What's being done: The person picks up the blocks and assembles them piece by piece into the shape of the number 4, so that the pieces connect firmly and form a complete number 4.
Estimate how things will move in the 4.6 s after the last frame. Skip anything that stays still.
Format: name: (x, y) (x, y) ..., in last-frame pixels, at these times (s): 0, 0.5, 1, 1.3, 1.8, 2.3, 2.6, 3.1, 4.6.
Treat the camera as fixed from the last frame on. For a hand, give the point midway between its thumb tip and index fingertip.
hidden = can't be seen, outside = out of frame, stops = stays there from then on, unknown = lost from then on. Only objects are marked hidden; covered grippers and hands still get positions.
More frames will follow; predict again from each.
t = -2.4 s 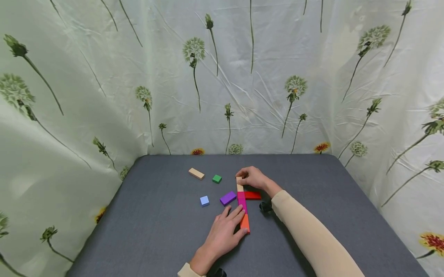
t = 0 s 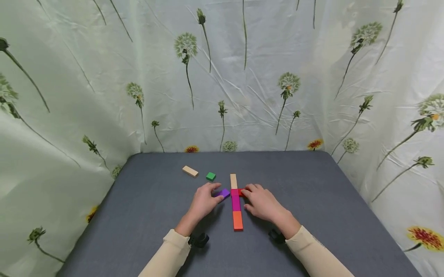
left hand: (220, 192) (221, 194) (222, 197) (220, 195) (221, 194) (223, 194) (224, 195) (224, 195) (207, 177)

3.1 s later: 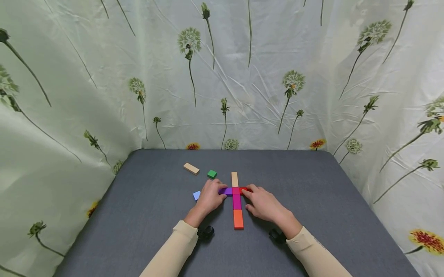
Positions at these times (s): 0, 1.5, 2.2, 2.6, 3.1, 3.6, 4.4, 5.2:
small green block: (212, 174) (212, 174) (211, 174) (213, 176) (212, 175) (211, 176) (212, 185) (212, 192)
left hand: (225, 193) (208, 175) (211, 175) (213, 177) (213, 177) (212, 177) (212, 186) (213, 193)

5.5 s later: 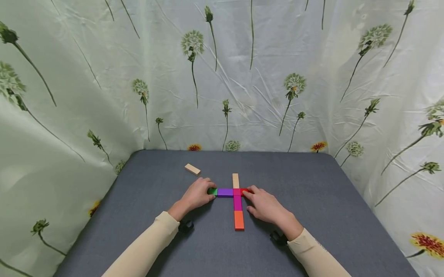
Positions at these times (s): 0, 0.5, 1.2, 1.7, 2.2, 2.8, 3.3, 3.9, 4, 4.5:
left hand: (214, 194) (215, 194) (215, 194) (217, 193) (210, 181) (199, 170) (193, 168) (192, 172) (192, 171) (195, 165)

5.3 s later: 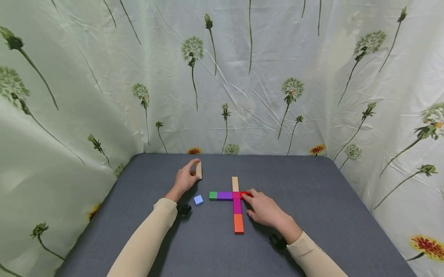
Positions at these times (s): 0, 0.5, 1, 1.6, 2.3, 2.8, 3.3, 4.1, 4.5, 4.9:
long plain wooden block: (199, 170) (201, 171) (206, 176) (207, 179) (209, 183) (214, 183) stops
left hand: (197, 169) (200, 170) (205, 175) (205, 178) (208, 182) stops

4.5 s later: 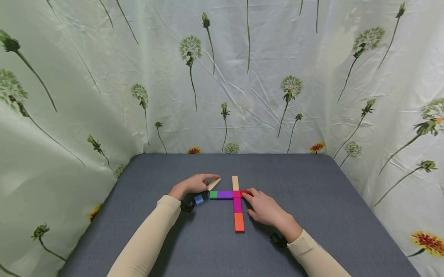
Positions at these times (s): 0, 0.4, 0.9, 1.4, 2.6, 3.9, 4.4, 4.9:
small light blue block: (199, 200) (199, 200) (199, 200) (200, 201) (200, 201) (209, 180) (217, 173) (220, 172)
left hand: (211, 184) (210, 183) (206, 184) (202, 197) (200, 203) (207, 179) (214, 172) (217, 171)

